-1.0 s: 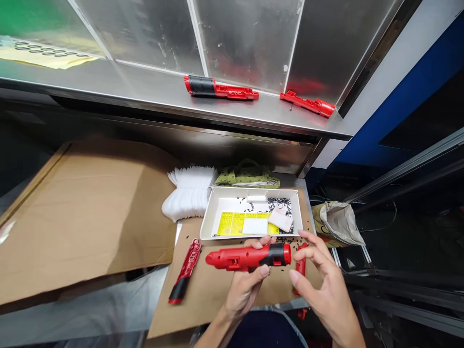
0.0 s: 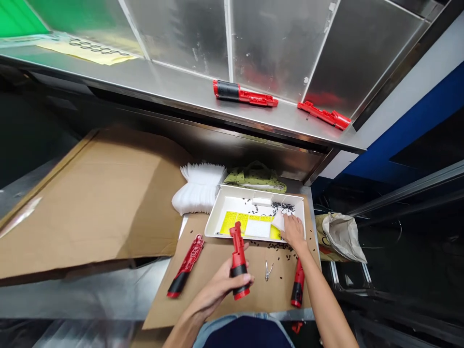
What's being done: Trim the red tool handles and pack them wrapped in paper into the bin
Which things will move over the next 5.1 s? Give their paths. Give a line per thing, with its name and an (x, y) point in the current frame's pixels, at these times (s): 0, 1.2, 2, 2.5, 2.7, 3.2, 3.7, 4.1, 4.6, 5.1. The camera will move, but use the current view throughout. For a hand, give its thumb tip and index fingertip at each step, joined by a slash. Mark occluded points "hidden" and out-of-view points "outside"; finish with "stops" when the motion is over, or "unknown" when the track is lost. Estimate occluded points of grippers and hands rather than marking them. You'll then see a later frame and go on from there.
red tool handle with black grip: (239, 261) (269, 274) (273, 271) (274, 274) (275, 273) (267, 267) (268, 260) (270, 264) (274, 267) (267, 284)
white sponge pad: (279, 222) (297, 242) (288, 249) (297, 238) (287, 254) (298, 244) (297, 233) (286, 252) (293, 268) (308, 261)
left hand: (249, 271)/(248, 252) (268, 260)/(282, 266) (273, 254)/(288, 269) (265, 248)/(287, 260) (265, 248)/(286, 257) (266, 248)/(290, 260) (267, 255)/(285, 256) (268, 261)/(284, 262) (271, 261)/(292, 262) (269, 260)/(289, 269)
right hand: (284, 230)/(283, 217) (293, 260)/(289, 237) (289, 274)/(277, 253) (295, 261)/(286, 241) (295, 261)/(287, 242) (299, 254)/(297, 233) (292, 258)/(287, 240) (292, 271)/(276, 257) (302, 279)/(281, 270) (316, 273)/(297, 256)

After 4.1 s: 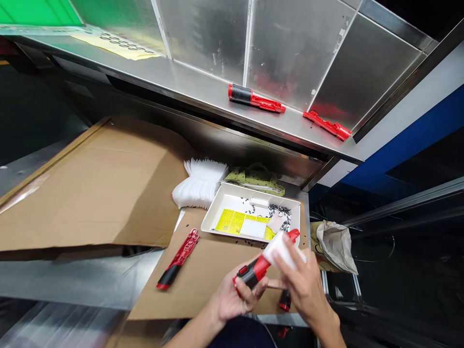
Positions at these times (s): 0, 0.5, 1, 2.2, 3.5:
red tool handle with black grip: (264, 263) (267, 265) (260, 281) outside (216, 305)
white sponge pad: (281, 251) (287, 267) (301, 261) (295, 343) (297, 253)
left hand: (262, 259)/(278, 262) (265, 260)/(286, 262) (265, 257)/(282, 269) (257, 320)/outside (217, 289)/(233, 277)
right hand: (285, 270)/(272, 254) (295, 278)/(275, 268) (309, 275)/(292, 255) outside (297, 266)/(290, 249)

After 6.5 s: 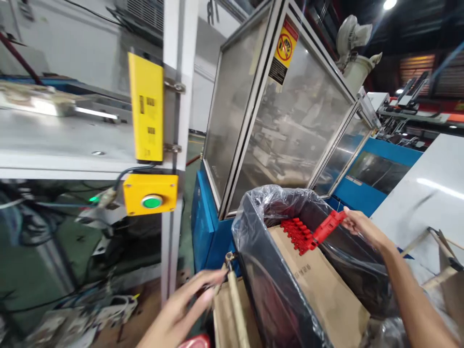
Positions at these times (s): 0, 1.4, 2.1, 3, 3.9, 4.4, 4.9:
plain red handle shell: (327, 229) hidden hidden (332, 339) hidden hidden hidden
plain red handle shell: hidden hidden hidden hidden (316, 242) (157, 326) hidden

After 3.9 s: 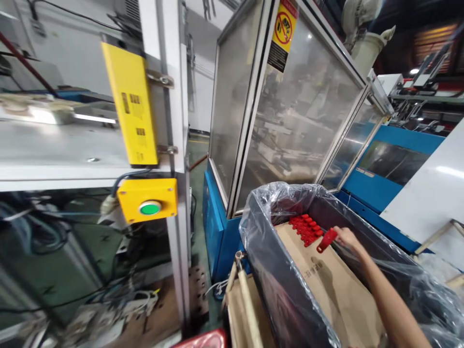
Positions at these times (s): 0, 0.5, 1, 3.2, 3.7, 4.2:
plain red handle shell: (328, 240) outside hidden (7, 113) outside outside
right hand: (328, 225)/(332, 235) (177, 270)/(223, 297) unknown

